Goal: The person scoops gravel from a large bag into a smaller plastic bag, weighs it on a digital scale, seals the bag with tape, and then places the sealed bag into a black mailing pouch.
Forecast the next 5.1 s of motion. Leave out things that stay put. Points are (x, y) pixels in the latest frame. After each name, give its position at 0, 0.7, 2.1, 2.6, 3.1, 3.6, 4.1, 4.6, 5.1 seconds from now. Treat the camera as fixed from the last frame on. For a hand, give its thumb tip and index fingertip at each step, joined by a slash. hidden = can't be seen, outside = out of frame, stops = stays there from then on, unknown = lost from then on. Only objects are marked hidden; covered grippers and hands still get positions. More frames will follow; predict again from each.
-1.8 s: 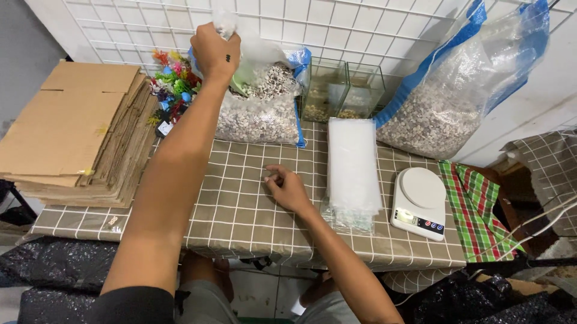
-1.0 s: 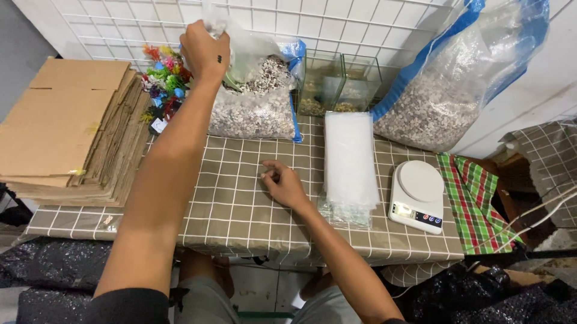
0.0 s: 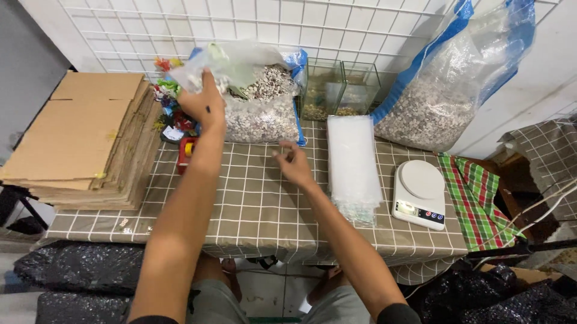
small clear plastic bag of gravel: (200, 74) (277, 125) (475, 196) (479, 164) (455, 155) (460, 159) (461, 159) (464, 164) (456, 163)
left hand: (205, 71)/(205, 81) (247, 160)/(246, 139) (328, 183)/(330, 175) (288, 188)/(288, 178) (289, 186)/(289, 178) (289, 187)/(289, 179) (289, 188)/(289, 179) (342, 169)/(341, 158) (517, 133)/(505, 104)
right hand: (274, 153)/(278, 144) (266, 88)/(278, 110) (528, 174)/(514, 174) (525, 143)/(509, 151) (492, 140)/(481, 143) (500, 141)/(523, 124) (494, 139)/(495, 136) (519, 134)/(510, 134) (516, 154)/(487, 140)

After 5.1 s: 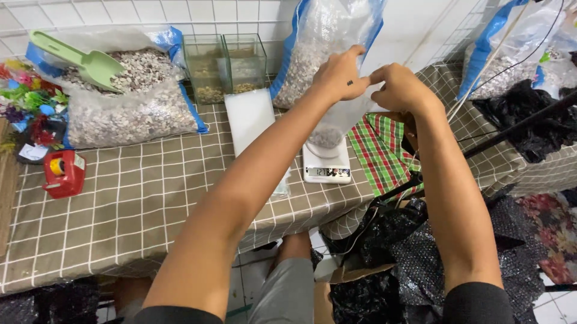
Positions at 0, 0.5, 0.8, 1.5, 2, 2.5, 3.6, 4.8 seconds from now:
small clear plastic bag of gravel: (341, 115) (343, 114) (343, 114) (345, 109) (346, 110) (348, 112) (344, 107) (348, 105)
light green plastic scoop: (87, 64) (87, 64) (87, 64) (87, 64) (87, 64) (82, 74) (248, 44) (199, 10)
left hand: (376, 75)/(365, 50) (344, 67)/(340, 59) (344, 83)/(340, 76) (336, 43)/(336, 32) (91, 63)/(87, 40) (70, 94)/(63, 72) (226, 62)/(221, 30) (178, 11)/outside
right hand: (384, 95)/(362, 88) (381, 90)/(365, 80) (382, 90)/(365, 81) (385, 84)/(358, 75) (358, 85)/(363, 85) (384, 85)/(372, 90) (384, 86)/(365, 73) (369, 66)/(365, 72)

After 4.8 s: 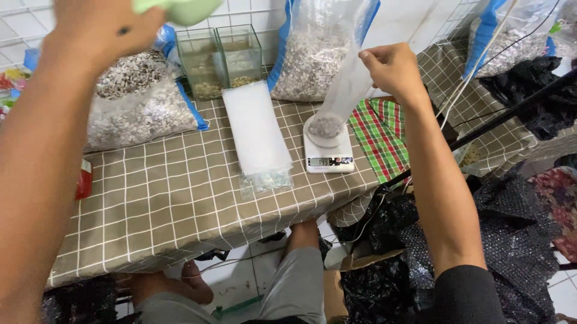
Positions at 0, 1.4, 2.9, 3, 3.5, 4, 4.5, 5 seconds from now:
light green plastic scoop: (180, 9) (88, 92) (295, 37) (316, 37) (333, 44) stops
left hand: (161, 12)/outside (90, 111)/(78, 97) (261, 56)/(262, 27) (280, 53)/(285, 21) (298, 55)/(306, 23) (295, 51)/(303, 19) (298, 50)/(307, 20) (300, 53)/(313, 23)
right hand: (362, 53)/(359, 59) (373, 57)/(378, 48) (361, 65)/(363, 55) (364, 67)/(363, 52) stops

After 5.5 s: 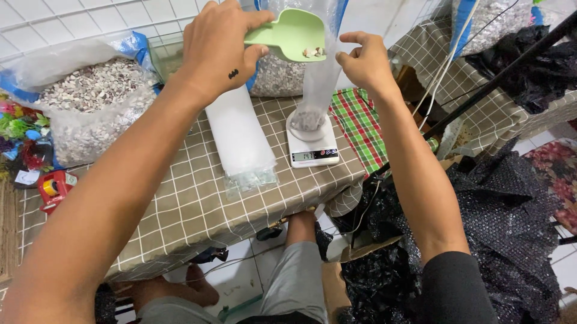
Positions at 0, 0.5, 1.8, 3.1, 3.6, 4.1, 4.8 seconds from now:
light green plastic scoop: (289, 34) (289, 32) (81, 54) (69, 116) (34, 120) (32, 120) (54, 89)
left hand: (264, 46)/(273, 16) (265, 45)/(270, 13) (66, 77)/(49, 48) (89, 152)/(63, 144) (67, 154)/(43, 151) (71, 156)/(43, 153) (46, 87)/(12, 97)
right hand: (342, 55)/(340, 38) (341, 55)/(339, 38) (416, 66)/(414, 60) (291, 98)/(297, 100) (294, 99)/(296, 100) (84, 80)/(86, 72) (167, 214)/(161, 210)

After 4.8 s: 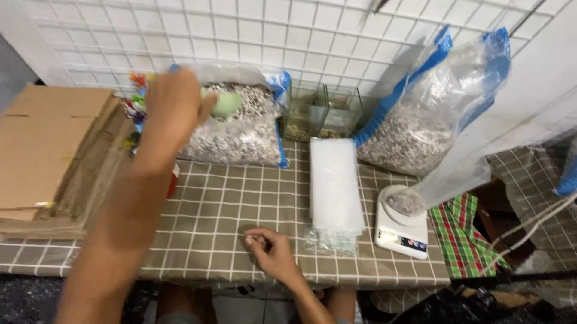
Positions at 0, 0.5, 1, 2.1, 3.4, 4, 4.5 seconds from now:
small clear plastic bag of gravel: (440, 184) (440, 184) (440, 184) (399, 202) (251, 202) (250, 193) (254, 194)
light green plastic scoop: (223, 103) (224, 88) (223, 93) stops
left hand: (215, 98)/(187, 97) (226, 75)/(208, 60) (228, 51)/(195, 34) (309, 264)/(292, 220) (221, 205)/(225, 189) (221, 181)/(222, 147) (234, 168)/(218, 134)
right hand: (248, 241)/(243, 235) (249, 235)/(243, 231) (247, 242)/(239, 237) (389, 199)/(406, 194) (268, 188)/(264, 173) (285, 181)/(302, 196) (284, 181)/(285, 173)

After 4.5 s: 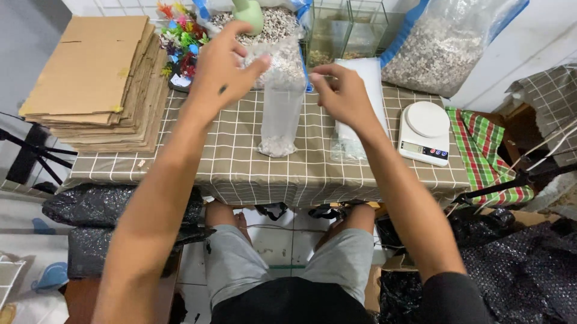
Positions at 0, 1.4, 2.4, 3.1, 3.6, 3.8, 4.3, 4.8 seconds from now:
small clear plastic bag of gravel: (281, 108) (281, 108) (281, 108) (281, 108) (281, 108) (281, 108) (282, 113) (287, 122)
left hand: (268, 59)/(251, 30) (83, 178)/(65, 176) (89, 173)/(81, 167) (192, 184)/(179, 157) (117, 161)/(123, 154) (208, 146)/(202, 135) (262, 123)/(263, 122) (266, 125)/(271, 126)
right hand: (311, 76)/(311, 74) (376, 199)/(385, 177) (426, 187)/(435, 171) (429, 190)/(435, 173) (403, 186)/(397, 179) (345, 149)/(347, 139) (294, 122)/(295, 124) (299, 129)/(303, 121)

